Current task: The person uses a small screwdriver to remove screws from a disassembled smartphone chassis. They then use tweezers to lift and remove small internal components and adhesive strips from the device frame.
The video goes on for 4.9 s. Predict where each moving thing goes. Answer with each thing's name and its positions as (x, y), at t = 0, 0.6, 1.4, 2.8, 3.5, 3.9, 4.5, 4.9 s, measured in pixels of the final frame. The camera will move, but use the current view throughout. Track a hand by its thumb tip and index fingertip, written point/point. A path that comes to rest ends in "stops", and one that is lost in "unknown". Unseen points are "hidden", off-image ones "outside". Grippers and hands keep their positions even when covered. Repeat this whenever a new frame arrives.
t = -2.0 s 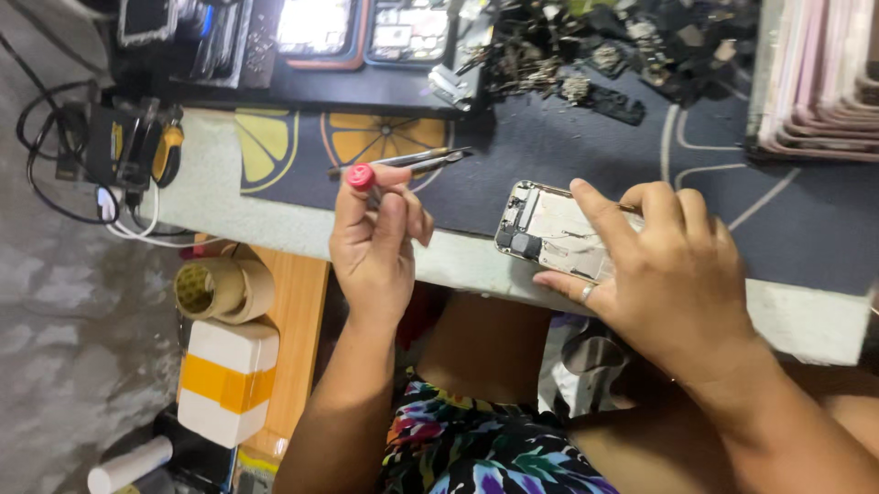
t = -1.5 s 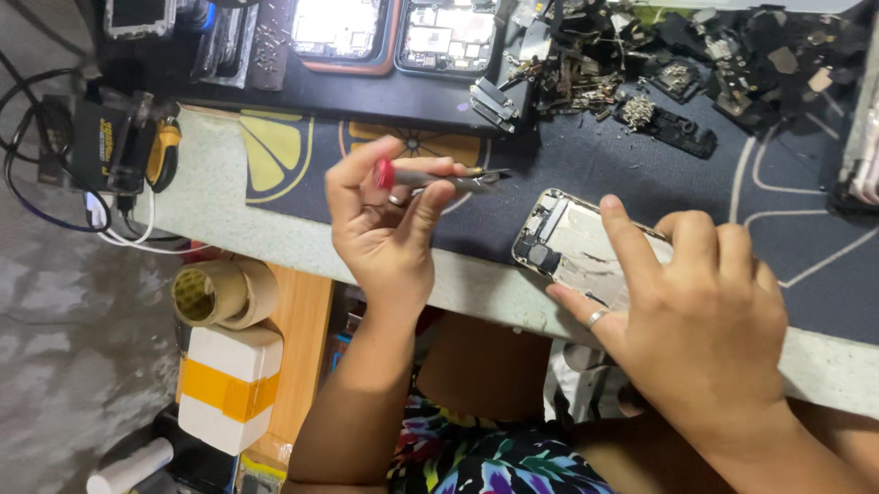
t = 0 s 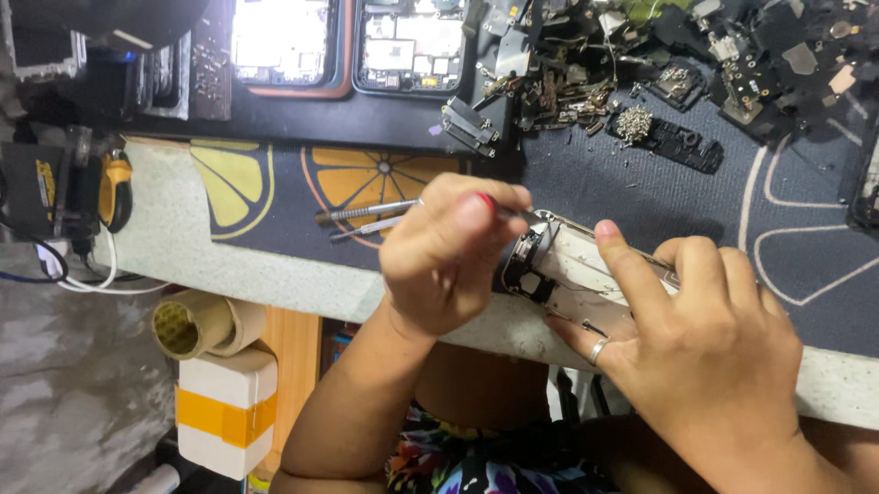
small screwdriver with red cap: (494, 210) (514, 207) (526, 221) (540, 211) (554, 212) (522, 195) (505, 206) (442, 205)
opened smartphone chassis: (593, 281) (609, 284) (621, 307) (657, 308) (662, 308) (601, 279) (597, 283) (618, 296)
left hand: (512, 212)/(487, 188) (522, 203)/(506, 189) (575, 229)/(510, 208) (566, 217)/(530, 215) (553, 222)/(553, 218) (543, 206)/(520, 198) (538, 213)/(495, 196) (482, 214)/(370, 208)
right hand: (585, 322)/(606, 232) (561, 313)/(605, 223) (560, 323)/(606, 225) (574, 237)/(569, 212) (585, 238)/(574, 209) (574, 222)/(558, 204) (560, 225)/(562, 208) (646, 117)/(658, 109)

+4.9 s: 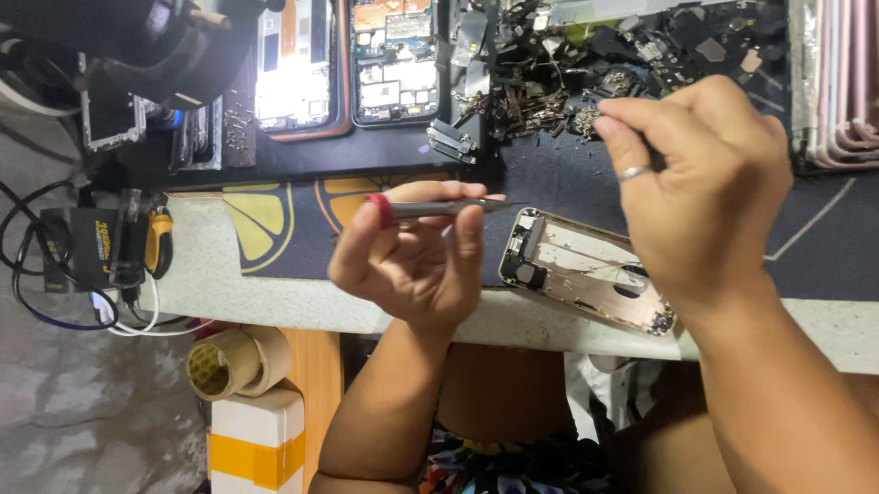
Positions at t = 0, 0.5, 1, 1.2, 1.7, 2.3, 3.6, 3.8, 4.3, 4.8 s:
small screwdriver with red cap: (431, 209) (423, 194) (470, 201) (468, 206) (497, 205) (519, 199) (531, 203) (529, 207) (530, 197) (547, 189)
opened smartphone chassis: (591, 272) (576, 264) (580, 264) (579, 262) (583, 261) (587, 257) (593, 261) (592, 260) (587, 252) (599, 251)
left hand: (468, 216)/(370, 213) (474, 201)/(378, 193) (500, 212)/(432, 192) (503, 211)/(432, 190) (522, 215)/(474, 186) (529, 213)/(508, 191) (536, 222)/(532, 196) (545, 224)/(529, 193) (533, 211)/(529, 190) (546, 213)/(540, 184)
right hand: (601, 122)/(608, 114) (575, 313)/(576, 224) (574, 331)/(573, 224) (570, 328)/(575, 224) (576, 328)/(574, 224) (589, 326)/(571, 224) (584, 315)/(572, 208) (589, 309)/(568, 202) (589, 308)/(574, 201) (616, 304)/(584, 207)

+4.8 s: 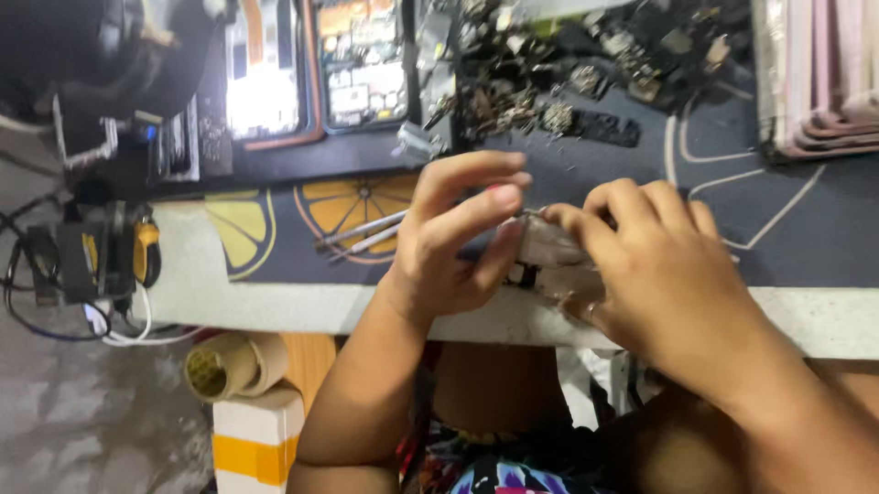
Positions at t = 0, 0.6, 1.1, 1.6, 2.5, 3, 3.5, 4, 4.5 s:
small screwdriver with red cap: (510, 206) (467, 208) (451, 200) (406, 198) (408, 223) (432, 224) (438, 223) (453, 217) (447, 215)
opened smartphone chassis: (566, 261) (562, 267) (573, 275) (573, 275) (549, 272) stops
left hand: (513, 227)/(499, 205) (496, 218)/(424, 192) (480, 216)/(396, 183) (446, 211)/(342, 191) (435, 234)/(358, 209) (459, 233)/(383, 210) (463, 234)/(389, 208) (466, 230)/(421, 196) (471, 228)/(413, 196)
right hand: (589, 309)/(553, 217) (564, 317)/(551, 224) (543, 237)/(548, 222) (561, 136)/(569, 126) (542, 328)/(542, 255) (545, 330)/(543, 257) stops

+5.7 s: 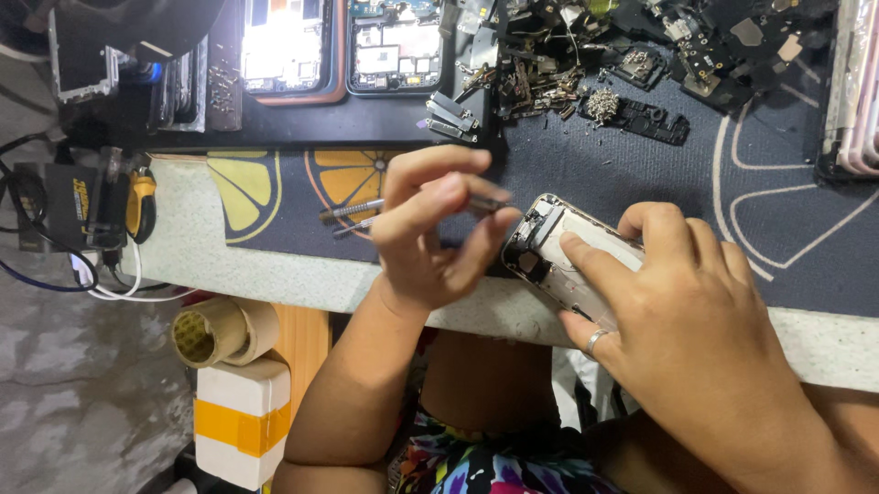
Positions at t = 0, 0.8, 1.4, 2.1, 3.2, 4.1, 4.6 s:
small screwdriver with red cap: (479, 202) (461, 202) (457, 202) (445, 213) (480, 209) (489, 207) (491, 200)
left hand: (509, 212)/(451, 180) (499, 213)/(411, 182) (491, 220)/(397, 186) (482, 218)/(383, 197) (507, 217)/(445, 189) (528, 223)/(460, 183) (511, 210)/(466, 173)
right hand: (572, 327)/(575, 248) (577, 322)/(572, 244) (551, 225)/(558, 207) (577, 324)/(594, 227) (577, 331)/(575, 249) stops

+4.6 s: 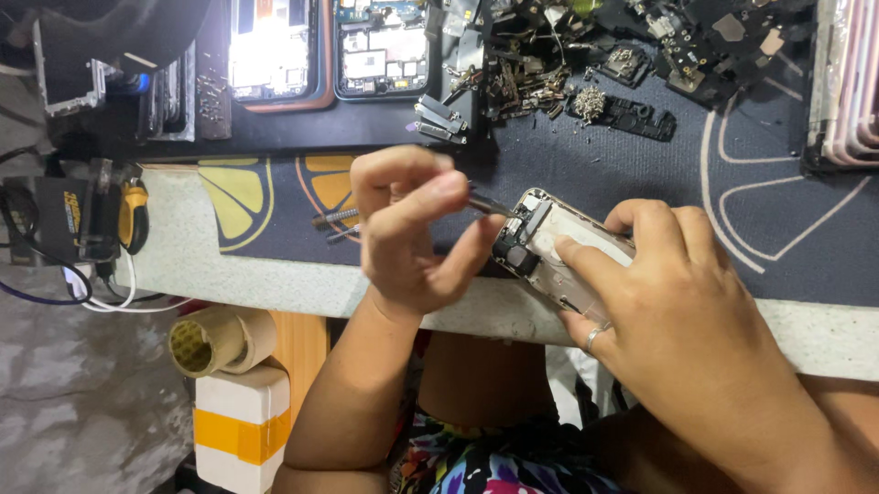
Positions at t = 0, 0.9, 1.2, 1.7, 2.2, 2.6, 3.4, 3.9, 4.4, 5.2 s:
small screwdriver with red cap: (479, 200) (486, 207) (470, 203) (449, 206) (441, 205) (441, 203) (474, 209) (477, 207) (487, 203) (485, 198)
left hand: (501, 210)/(452, 175) (505, 218)/(466, 191) (496, 214)/(431, 184) (481, 219)/(387, 192) (474, 220)/(378, 196) (476, 214)/(377, 194) (501, 214)/(441, 197) (502, 210)/(447, 192) (504, 212)/(456, 190) (522, 210)/(450, 171)
right hand: (573, 330)/(565, 247) (574, 329)/(563, 242) (573, 324)/(563, 241) (565, 314)/(577, 225) (556, 225)/(568, 220) (618, 126)/(620, 120) (577, 320)/(577, 225) (572, 323)/(574, 230) stops

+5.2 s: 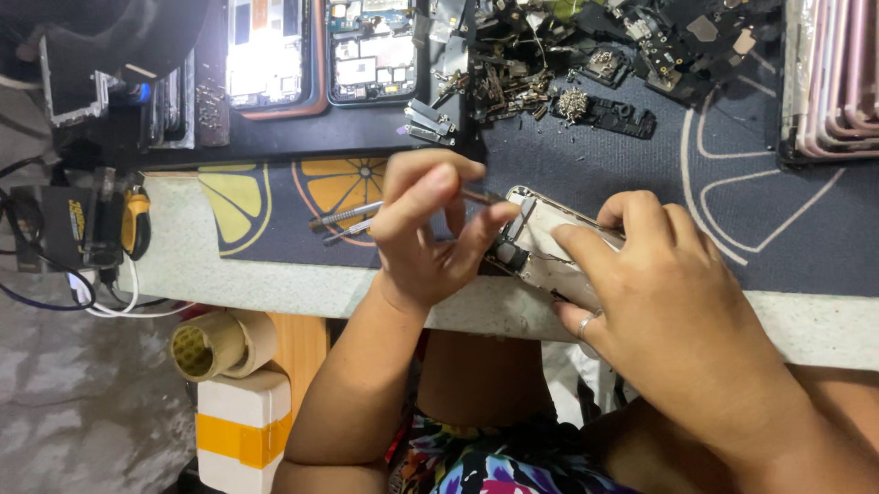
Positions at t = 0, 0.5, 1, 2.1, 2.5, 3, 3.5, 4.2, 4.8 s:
small screwdriver with red cap: (474, 193) (477, 195) (481, 196) (476, 202) (480, 201) (446, 191) (437, 195) (406, 187) (438, 207)
left hand: (510, 205)/(439, 167) (506, 204)/(445, 176) (500, 205)/(450, 180) (487, 213)/(445, 192) (498, 204)/(455, 178) (484, 205)/(400, 186) (484, 213)/(382, 191) (451, 193)/(349, 173) (475, 214)/(390, 183)
right hand: (567, 320)/(562, 228) (565, 317)/(564, 232) (566, 317)/(562, 233) (563, 313)/(570, 244) (563, 313)/(573, 240) (550, 280)/(579, 219) (536, 219)/(540, 206) (559, 263)/(587, 186) (561, 302)/(568, 215)

